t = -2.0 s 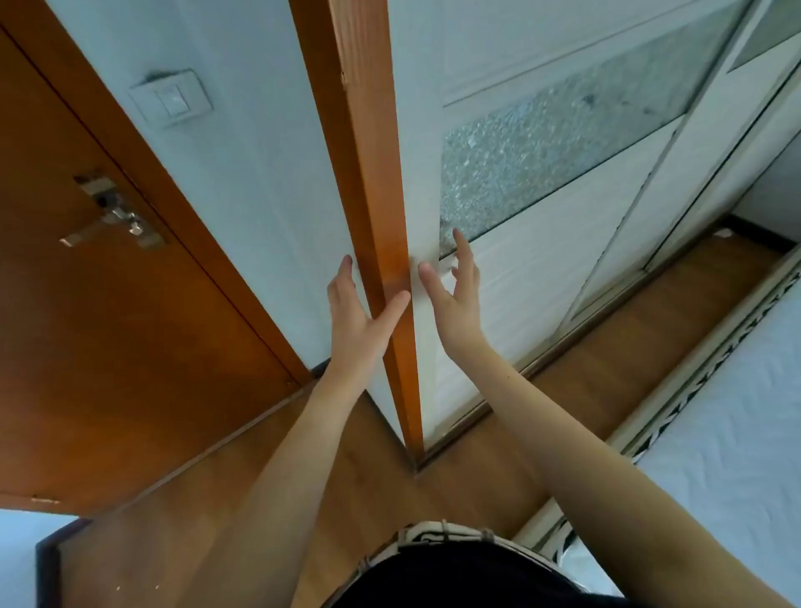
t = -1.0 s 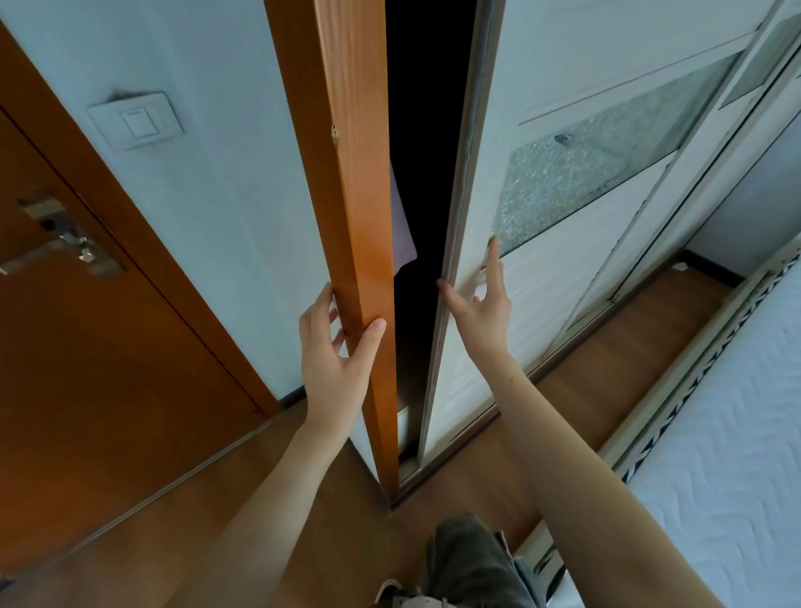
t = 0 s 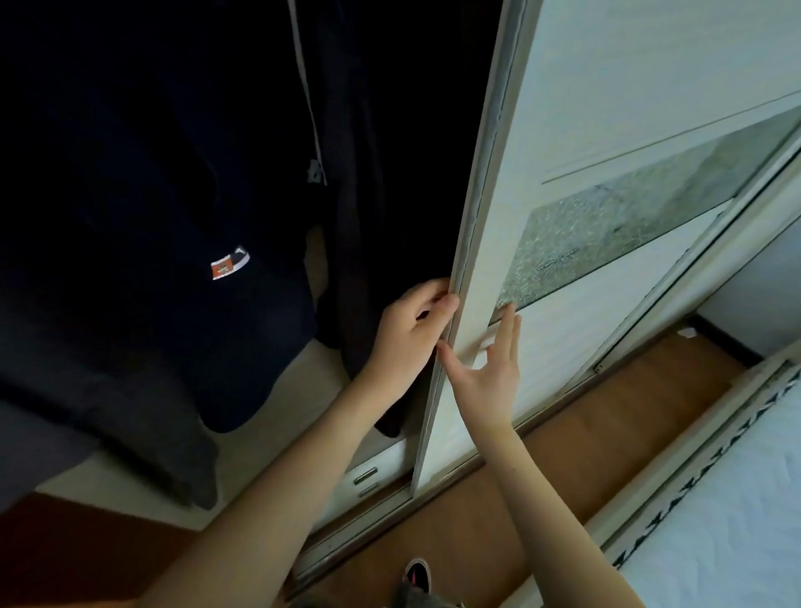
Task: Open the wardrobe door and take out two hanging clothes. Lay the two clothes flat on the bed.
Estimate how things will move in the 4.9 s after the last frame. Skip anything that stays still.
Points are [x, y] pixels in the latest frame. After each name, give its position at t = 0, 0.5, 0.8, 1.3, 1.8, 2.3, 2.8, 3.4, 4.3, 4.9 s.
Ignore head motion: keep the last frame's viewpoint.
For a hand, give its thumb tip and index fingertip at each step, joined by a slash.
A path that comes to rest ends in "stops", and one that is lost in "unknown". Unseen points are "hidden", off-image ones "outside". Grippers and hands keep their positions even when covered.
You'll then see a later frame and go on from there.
white sliding wardrobe door: [619, 232] [673, 217] [696, 206] [696, 190] hidden hidden hidden hidden hidden hidden
grey T-shirt on blue hanger: [88, 401] [88, 401] [88, 401] [88, 401] [88, 401] outside outside [230, 536] outside outside
navy shorts on purple hanger: [188, 213] [188, 213] [188, 213] [188, 213] [188, 213] [239, 178] [254, 114] [339, 389] outside outside
left hand: [453, 298]/[463, 289] [553, 250]/[547, 250] [583, 236]/[577, 239] [571, 247]/[567, 235] [105, 105]/[128, 70] outside outside [83, 425]/[106, 436] outside unknown
right hand: [438, 341]/[511, 305] [530, 293]/[589, 265] [558, 278]/[616, 251] [560, 293]/[593, 281] [267, 184]/[233, 166] outside outside [258, 314]/[248, 335] outside unknown

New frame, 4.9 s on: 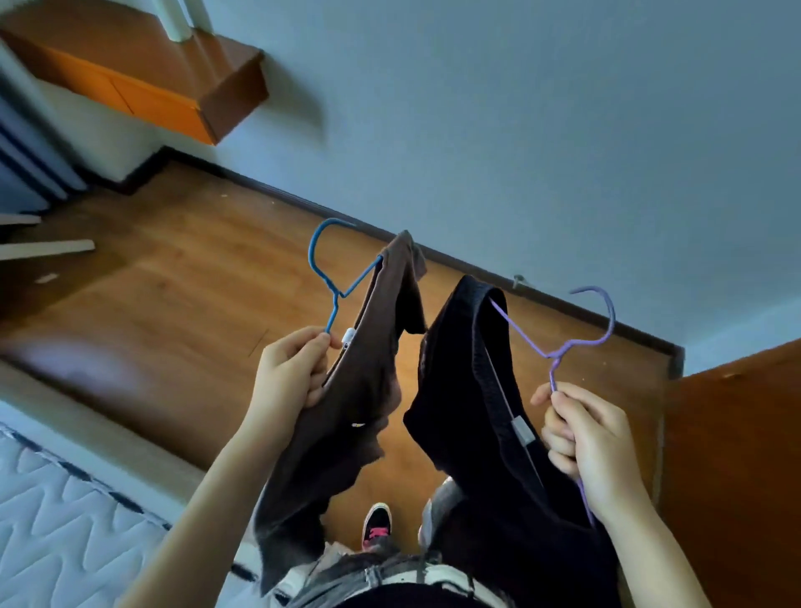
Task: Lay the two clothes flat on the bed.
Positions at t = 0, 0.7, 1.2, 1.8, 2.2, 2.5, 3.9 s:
grey T-shirt on blue hanger: [344, 414] [292, 332] [160, 281] outside outside outside outside
navy shorts on purple hanger: [494, 451] [397, 223] [233, 149] [4, 88] outside outside outside
left hand: [323, 338]/[341, 352] [266, 292]/[283, 282] [76, 208]/[89, 197] outside outside outside outside
right hand: [554, 395]/[536, 412] [373, 174]/[373, 185] [221, 94]/[222, 103] outside outside outside outside

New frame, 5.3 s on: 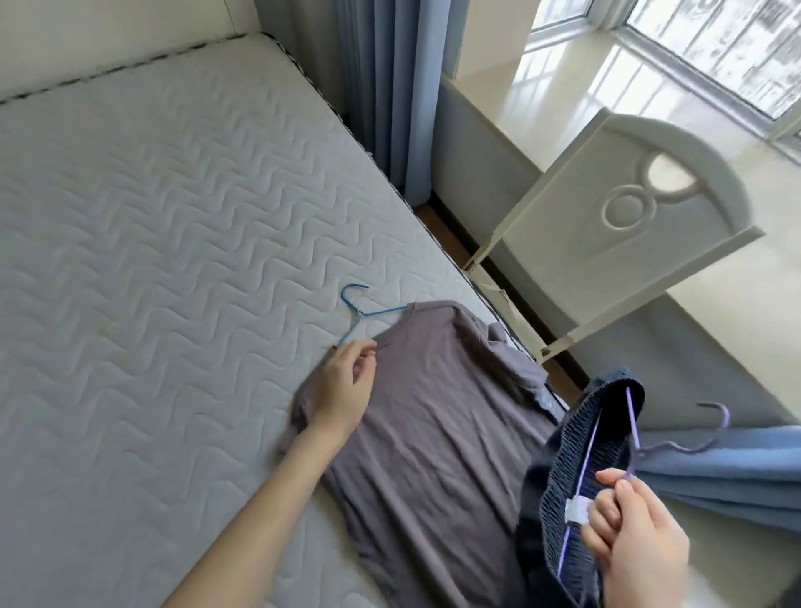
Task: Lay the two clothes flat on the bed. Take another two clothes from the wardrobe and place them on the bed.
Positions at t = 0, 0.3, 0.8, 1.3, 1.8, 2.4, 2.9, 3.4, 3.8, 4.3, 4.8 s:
grey T-shirt on blue hanger: [432, 451] [455, 470] [455, 470] [455, 470] [455, 470] [455, 470] [455, 470] [455, 470] [455, 470] hidden hidden
navy shorts on purple hanger: [569, 508] outside outside outside outside outside [237, 567] [229, 584] outside outside hidden
left hand: [368, 358]/[374, 350] outside unknown
right hand: [619, 483]/[598, 480] outside unknown

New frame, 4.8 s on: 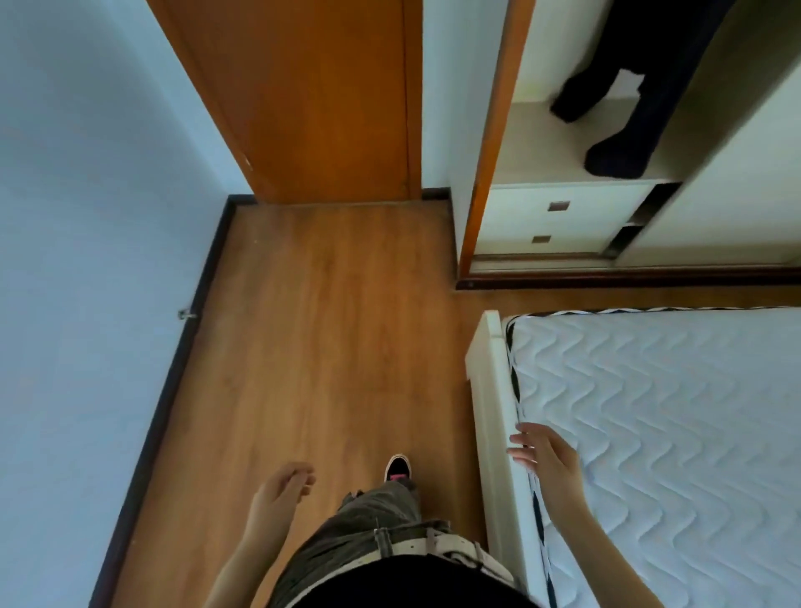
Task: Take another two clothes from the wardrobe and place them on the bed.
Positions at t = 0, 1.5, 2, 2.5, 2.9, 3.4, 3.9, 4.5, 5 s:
black trousers on purple hanger: [632, 81] [632, 81] [632, 81] [632, 81] outside outside outside [684, 83] [723, 161]
black Li-Ning T-shirt on blue hanger: hidden outside outside outside outside outside [746, 112] [706, 246] [614, 322]
left hand: [302, 470]/[318, 474] [511, 102]/[516, 107] [647, 50]/[650, 54] outside outside outside outside outside outside
right hand: [533, 435]/[515, 432] [591, 148]/[584, 141] [719, 78]/[707, 75] outside outside outside outside outside outside/[800, 92]

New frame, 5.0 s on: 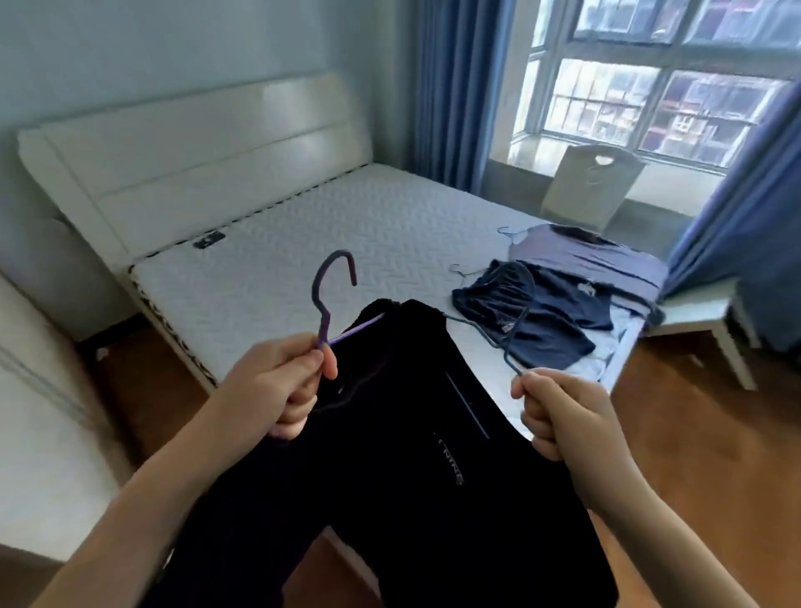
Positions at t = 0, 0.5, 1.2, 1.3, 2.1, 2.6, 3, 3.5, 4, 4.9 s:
black trousers on purple hanger: [269, 501] [542, 439] [753, 440] [697, 423] [376, 392] [382, 414] [383, 411] [478, 388] stops
black Li-Ning T-shirt on blue hanger: [469, 489] [727, 560] outside outside [478, 401] [472, 406] [476, 406] [470, 398] [441, 429] [303, 382]
left hand: [315, 349]/[328, 375] [795, 281]/outside outside outside [388, 307]/[391, 311] [381, 325]/[380, 331] [383, 326]/[380, 329] [369, 297]/[376, 298] [263, 348]/[279, 353] [234, 291]/[241, 295]
right hand: [521, 384]/[515, 401] outside outside outside [408, 311]/[402, 317] [395, 333]/[390, 337] [396, 330]/[391, 334] [433, 305]/[422, 309] [368, 363]/[345, 365] [279, 290]/[270, 287]

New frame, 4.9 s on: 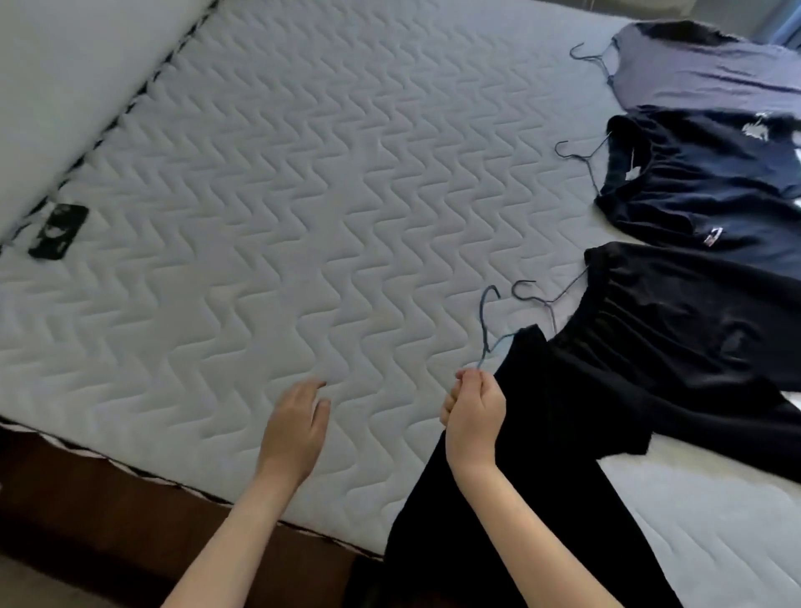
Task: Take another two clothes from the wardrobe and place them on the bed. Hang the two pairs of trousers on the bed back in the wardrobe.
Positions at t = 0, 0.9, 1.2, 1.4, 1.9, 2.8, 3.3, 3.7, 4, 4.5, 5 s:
black Li-Ning T-shirt on blue hanger: [538, 489] [441, 360] [440, 344] [440, 348] [427, 337] stops
left hand: [322, 399]/[324, 387] [320, 305]/[320, 289] [317, 306]/[320, 288] [315, 306]/[319, 287] [316, 303]/[321, 290] outside outside outside outside outside outside
right hand: [469, 374]/[456, 383] [411, 214]/[408, 212] [415, 198]/[413, 201] [414, 207]/[416, 212] [431, 248]/[424, 249] outside outside outside outside outside outside

